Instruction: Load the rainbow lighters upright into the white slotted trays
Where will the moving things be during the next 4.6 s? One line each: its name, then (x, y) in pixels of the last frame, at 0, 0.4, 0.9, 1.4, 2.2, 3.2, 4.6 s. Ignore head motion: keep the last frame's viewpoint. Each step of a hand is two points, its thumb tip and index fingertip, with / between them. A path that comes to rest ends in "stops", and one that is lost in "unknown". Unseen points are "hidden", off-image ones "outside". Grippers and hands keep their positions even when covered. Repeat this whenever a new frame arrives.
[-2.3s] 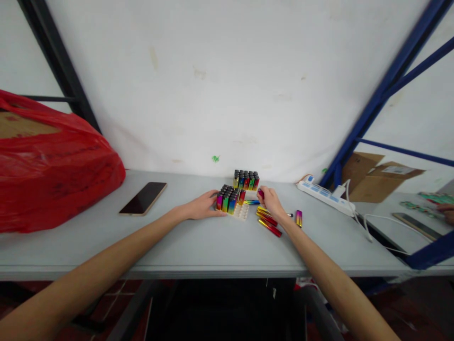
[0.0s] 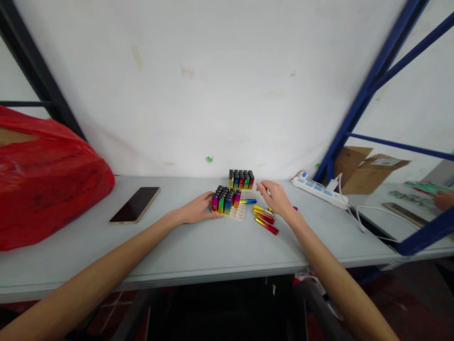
red and gold lighter: (267, 225) (267, 225) (259, 217) (259, 213) (258, 193) (254, 196) (237, 204)
purple and gold lighter: (295, 208) (282, 207) (267, 205) hidden hidden hidden hidden
silver and gold lighter: (272, 210) (272, 210) (254, 203) stops
right hand: (257, 185)/(257, 194) (277, 228)/(275, 209) (268, 212)/(263, 205) (265, 214)/(263, 214) (252, 184)/(254, 190) (252, 183)/(253, 201) (235, 198)/(242, 201)

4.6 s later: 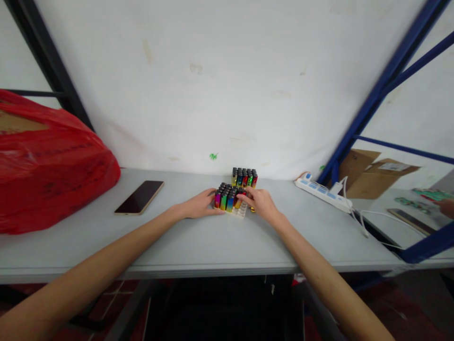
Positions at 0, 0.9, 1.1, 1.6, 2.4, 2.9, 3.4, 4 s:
purple and gold lighter: hidden hidden hidden hidden (280, 209) (284, 191) (269, 185) (261, 187)
right hand: (237, 196)/(244, 199) (241, 199)/(237, 194) (244, 202)/(241, 200) (254, 195)/(254, 196) (280, 194)/(279, 196) (281, 191)/(281, 190) (262, 182)/(264, 189) (251, 181)/(261, 196)

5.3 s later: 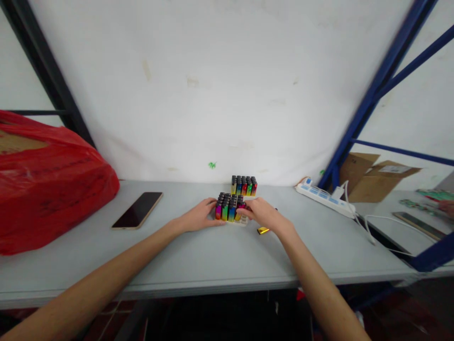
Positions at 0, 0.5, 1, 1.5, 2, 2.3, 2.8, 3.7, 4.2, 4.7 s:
blue and gold lighter: (256, 209) (256, 209) (256, 209) (258, 204) (254, 198) (255, 191) (256, 197) (241, 210) (240, 212) (239, 214)
right hand: (237, 212)/(244, 216) (238, 211)/(243, 214) (251, 193)/(254, 203) (259, 206)/(259, 203) (258, 184)/(255, 189) (248, 189)/(248, 195) (245, 197)/(251, 207) (235, 211)/(238, 211) (235, 214)/(237, 211) (235, 217)/(244, 216)

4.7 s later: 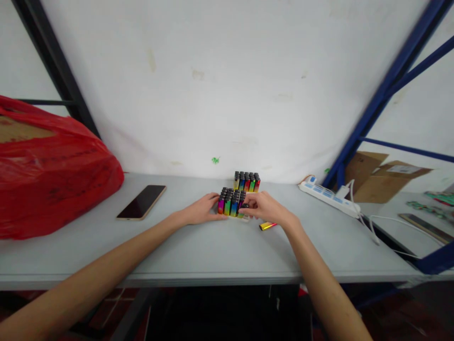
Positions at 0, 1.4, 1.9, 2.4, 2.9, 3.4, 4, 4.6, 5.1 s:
silver and gold lighter: hidden (270, 208) (270, 196) (265, 186) (261, 190) (259, 191) (248, 200) stops
right hand: (238, 211)/(246, 211) (277, 209)/(272, 206) (268, 194)/(269, 192) (260, 181)/(262, 185) (256, 181)/(261, 197) (253, 184)/(252, 195) (248, 194)/(250, 198) (247, 199)/(249, 203) (268, 223)/(264, 218)

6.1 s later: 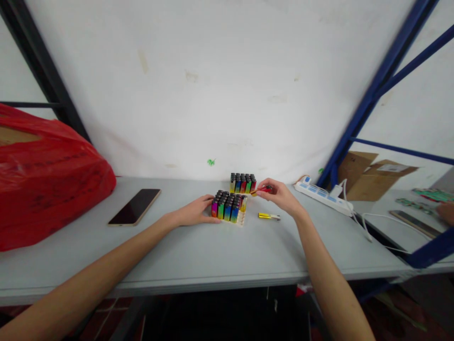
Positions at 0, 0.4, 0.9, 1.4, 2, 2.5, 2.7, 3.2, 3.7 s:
red and gold lighter: (263, 190) (259, 185) (262, 190) (248, 202) (244, 205) stops
silver and gold lighter: (269, 216) (269, 216) (269, 216) (269, 216) (269, 216) (269, 216) (269, 216) (263, 194) (263, 188)
right hand: (256, 192)/(258, 192) (256, 183)/(256, 191) (252, 189)/(261, 199) (244, 197)/(250, 206) (243, 208)/(247, 206) (245, 211)/(253, 214) (262, 218)/(261, 211) (259, 197)/(264, 199) (260, 190)/(262, 192)

